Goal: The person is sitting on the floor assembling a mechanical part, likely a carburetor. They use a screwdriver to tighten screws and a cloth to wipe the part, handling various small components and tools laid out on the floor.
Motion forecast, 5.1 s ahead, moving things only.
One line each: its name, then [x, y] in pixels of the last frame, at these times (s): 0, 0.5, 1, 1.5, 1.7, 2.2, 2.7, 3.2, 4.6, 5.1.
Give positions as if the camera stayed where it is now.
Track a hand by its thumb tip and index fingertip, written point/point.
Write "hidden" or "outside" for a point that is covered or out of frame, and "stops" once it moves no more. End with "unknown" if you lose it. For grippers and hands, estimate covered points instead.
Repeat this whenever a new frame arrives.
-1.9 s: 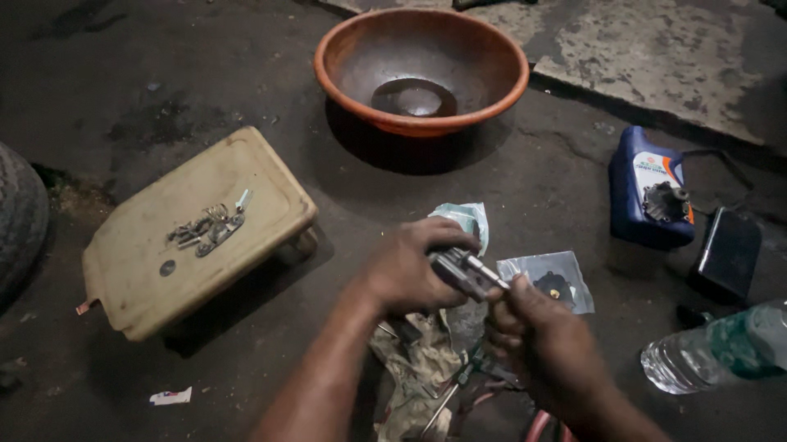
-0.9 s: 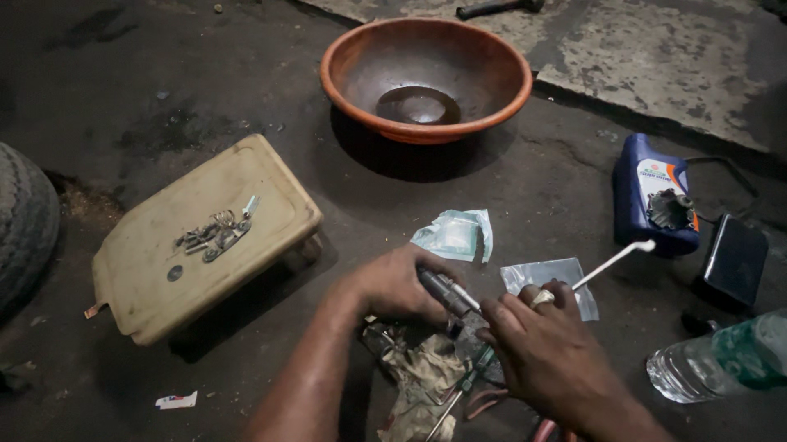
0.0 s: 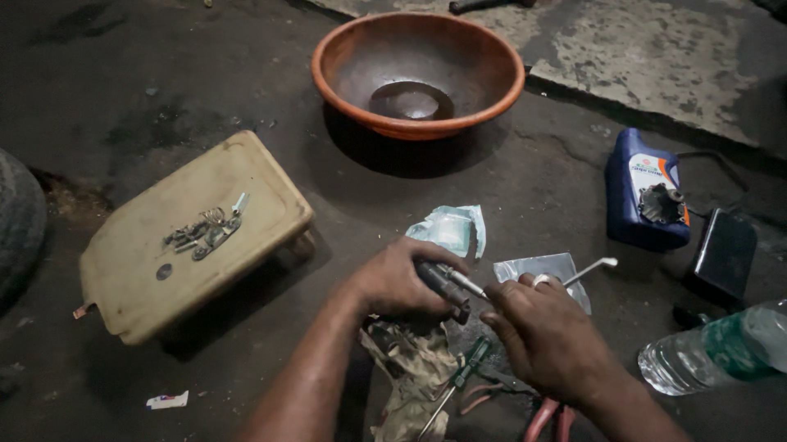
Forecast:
dark metal carburetor body: [435, 287] [443, 297] [463, 294] [442, 288] [443, 295] [444, 298] [450, 305] [450, 304] [427, 238] [430, 242]
L-shaped steel socket wrench: [541, 302] [523, 337] [528, 323] [546, 315] [548, 312] [541, 313] [525, 334] [514, 317] [530, 274] [518, 295]
left hand: [444, 312]/[464, 274] [442, 326]/[460, 283] [470, 323]/[491, 277] [454, 301]/[466, 270] [454, 315]/[465, 285] [453, 322]/[469, 295] [457, 321]/[469, 295] [468, 319]/[469, 287] [414, 230]/[435, 201] [425, 244]/[441, 199]
right hand: [490, 319]/[491, 298] [476, 345]/[485, 320] [507, 308]/[492, 290] [513, 296]/[509, 305] [491, 320]/[491, 301] [486, 333]/[477, 302] [481, 326]/[483, 315] [483, 306]/[486, 301] [517, 283]/[511, 278] [501, 307]/[495, 299]

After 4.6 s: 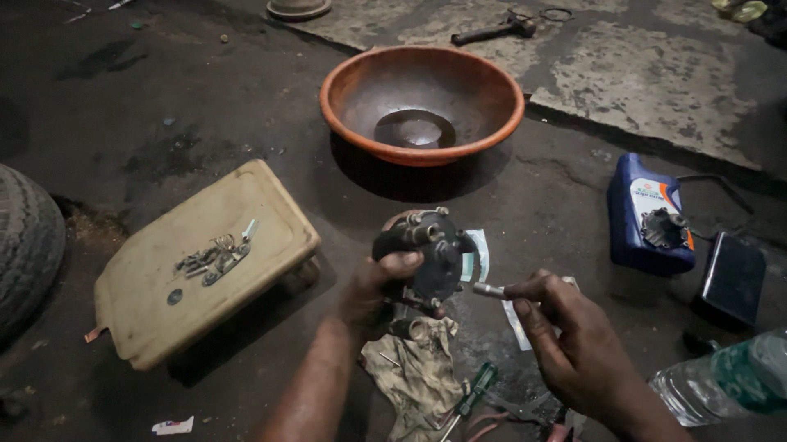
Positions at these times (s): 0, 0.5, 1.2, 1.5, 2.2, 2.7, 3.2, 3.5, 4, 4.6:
dark metal carburetor body: [424, 264] [427, 268] [411, 264] [417, 277] [436, 262] [432, 275] [449, 276] [494, 293] [444, 262] [449, 277]
L-shaped steel socket wrench: [529, 300] [518, 320] [523, 322] [527, 321] [529, 320] [542, 320] [530, 336] [557, 338] [569, 312] [537, 326]
left hand: [411, 257]/[433, 225] [421, 272]/[439, 224] [404, 267]/[417, 224] [417, 278]/[433, 237] [456, 302]/[454, 220] [434, 281]/[447, 231] [466, 312]/[471, 236] [514, 356]/[522, 233] [438, 260]/[444, 206] [447, 272]/[458, 229]
right hand: [516, 308]/[510, 303] [501, 332]/[495, 324] [488, 336]/[473, 319] [481, 350]/[467, 332] [521, 293]/[518, 304] [493, 339]/[475, 320] [487, 331]/[492, 316] [523, 334]/[518, 315] [501, 315]/[509, 297] [481, 324]/[490, 314]

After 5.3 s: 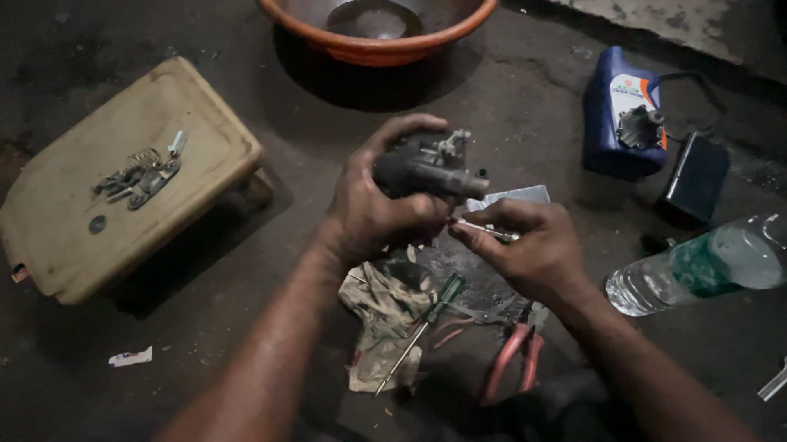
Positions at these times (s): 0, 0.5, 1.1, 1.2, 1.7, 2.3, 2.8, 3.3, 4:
dark metal carburetor body: [424, 178] [390, 183] [413, 177] [425, 174] [397, 200] [411, 220] [444, 191] [405, 197] [455, 190]
L-shaped steel socket wrench: [510, 237] [509, 243] [498, 253] [507, 249] [505, 251] [510, 245] [500, 264] [507, 252] [511, 253]
left hand: [431, 210]/[439, 130] [388, 181]/[391, 131] [427, 206]/[423, 121] [455, 225]/[443, 110] [408, 200]/[403, 148] [425, 214]/[424, 180] [464, 237]/[447, 130] [421, 203]/[417, 146] [486, 244]/[469, 116]
right hand: [460, 233]/[463, 225] [460, 248]/[465, 238] [457, 248]/[459, 247] [468, 249]/[466, 259] [445, 267]/[446, 251] [452, 287]/[433, 272] [475, 239]/[476, 250] [436, 271]/[433, 246] [478, 250]/[471, 252]

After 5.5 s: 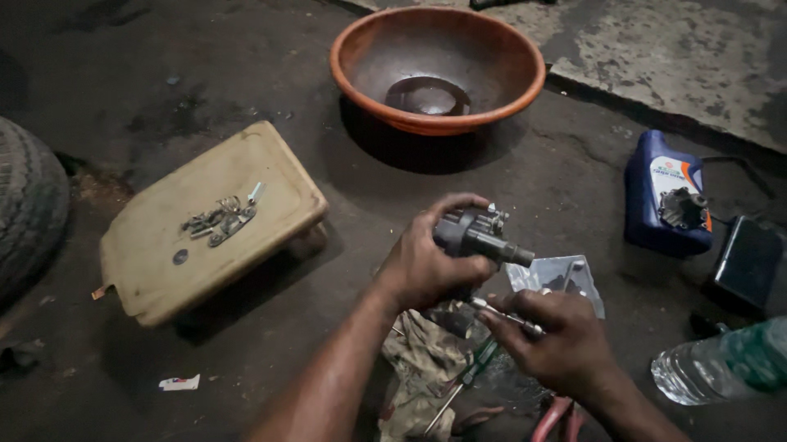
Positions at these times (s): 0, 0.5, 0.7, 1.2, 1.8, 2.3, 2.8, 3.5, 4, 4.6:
dark metal carburetor body: [470, 244] [538, 252] [449, 235] [460, 258] [468, 245] [456, 241] [472, 277] [482, 262] [468, 236] [463, 281]
L-shaped steel socket wrench: [539, 328] [595, 307] [575, 296] [567, 293] [539, 326] [523, 311] [589, 289] [559, 321] [538, 309] [584, 289]
left hand: [486, 268]/[484, 206] [550, 318]/[535, 183] [470, 245]/[463, 176] [475, 253]/[479, 210] [480, 267]/[485, 205] [475, 267]/[470, 204] [482, 245]/[494, 238] [511, 279]/[495, 235] [502, 266]/[472, 200] [495, 262]/[483, 257]
right hand: [485, 321]/[495, 313] [553, 302]/[538, 295] [533, 294]/[530, 286] [487, 323]/[483, 301] [484, 323]/[488, 315] [483, 308]/[487, 309] [509, 303]/[520, 290] [510, 317]/[517, 303] [526, 287]/[509, 295] [502, 318]/[500, 290]

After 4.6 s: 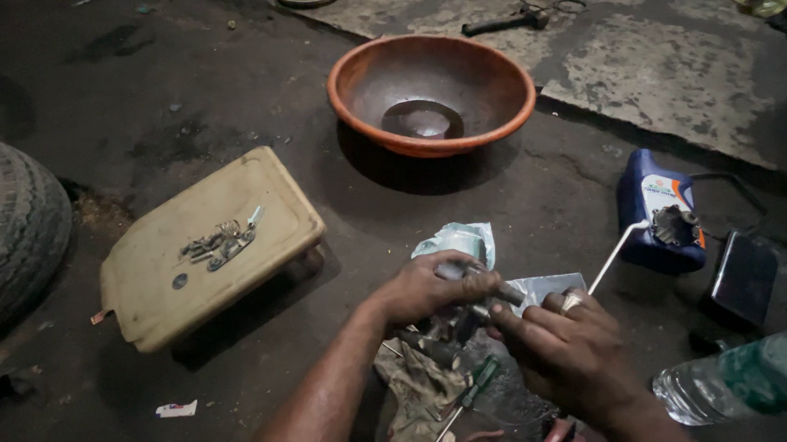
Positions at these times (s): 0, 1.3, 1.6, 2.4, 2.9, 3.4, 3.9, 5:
dark metal carburetor body: [457, 302] [454, 297] [456, 303] [464, 286] [470, 283] [442, 286] [404, 269] [410, 399]
L-shaped steel socket wrench: [575, 309] [568, 313] [581, 308] [549, 335] [559, 335] [552, 346] [513, 348] outside
left hand: [488, 283]/[477, 277] [480, 269]/[472, 273] [487, 281]/[468, 280] [491, 292]/[482, 257] [499, 294]/[486, 251] [447, 243]/[430, 236] [403, 223]/[388, 230] outside/[422, 352]
right hand: [496, 339]/[494, 311] [492, 329]/[491, 308] [500, 334]/[495, 309] [492, 327]/[501, 312] [500, 325]/[522, 334] [518, 365]/[509, 348] [520, 347]/[495, 313] outside

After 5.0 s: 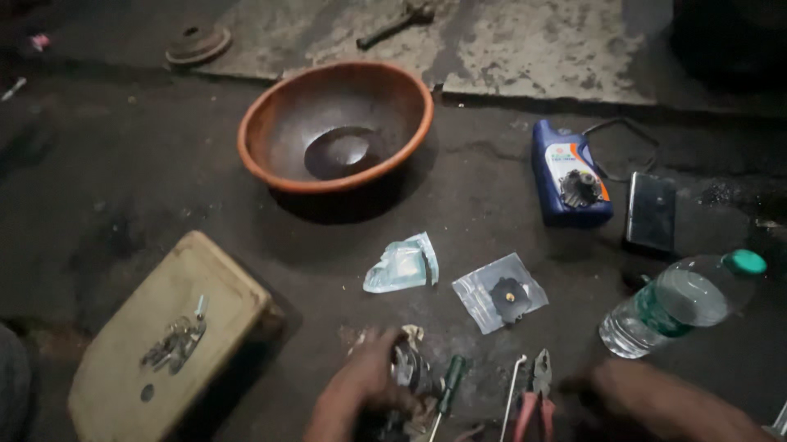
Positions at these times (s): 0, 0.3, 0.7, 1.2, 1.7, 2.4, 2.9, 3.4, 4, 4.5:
dark metal carburetor body: [403, 374] [409, 343] [405, 336] [411, 335] [412, 334] [419, 347] [408, 355] [404, 358] [414, 355] [418, 363]
black rubber diaphragm with metal centre: [510, 297] [510, 297] [510, 297] [479, 281] [274, 392] outside [303, 409] [277, 422] outside [316, 411]
small clear plastic zip bag: [499, 292] [499, 292] [499, 292] [483, 260] [477, 276] stops
left hand: [414, 415]/[404, 332] [400, 364]/[417, 292] [369, 332]/[354, 316] [397, 317]/[385, 301] [396, 310]/[398, 298] [406, 323]/[410, 311] [409, 321]/[413, 309] [416, 330]/[416, 313] [415, 329]/[414, 311] [424, 341]/[423, 323]
right hand: [614, 418]/[585, 393] [610, 398]/[578, 366] [520, 277]/[519, 242] [510, 279]/[522, 252] [472, 285]/[469, 279] [456, 318]/[453, 304] [433, 359]/[430, 353] [439, 352]/[429, 335] [450, 347]/[437, 311] [460, 369]/[452, 365]

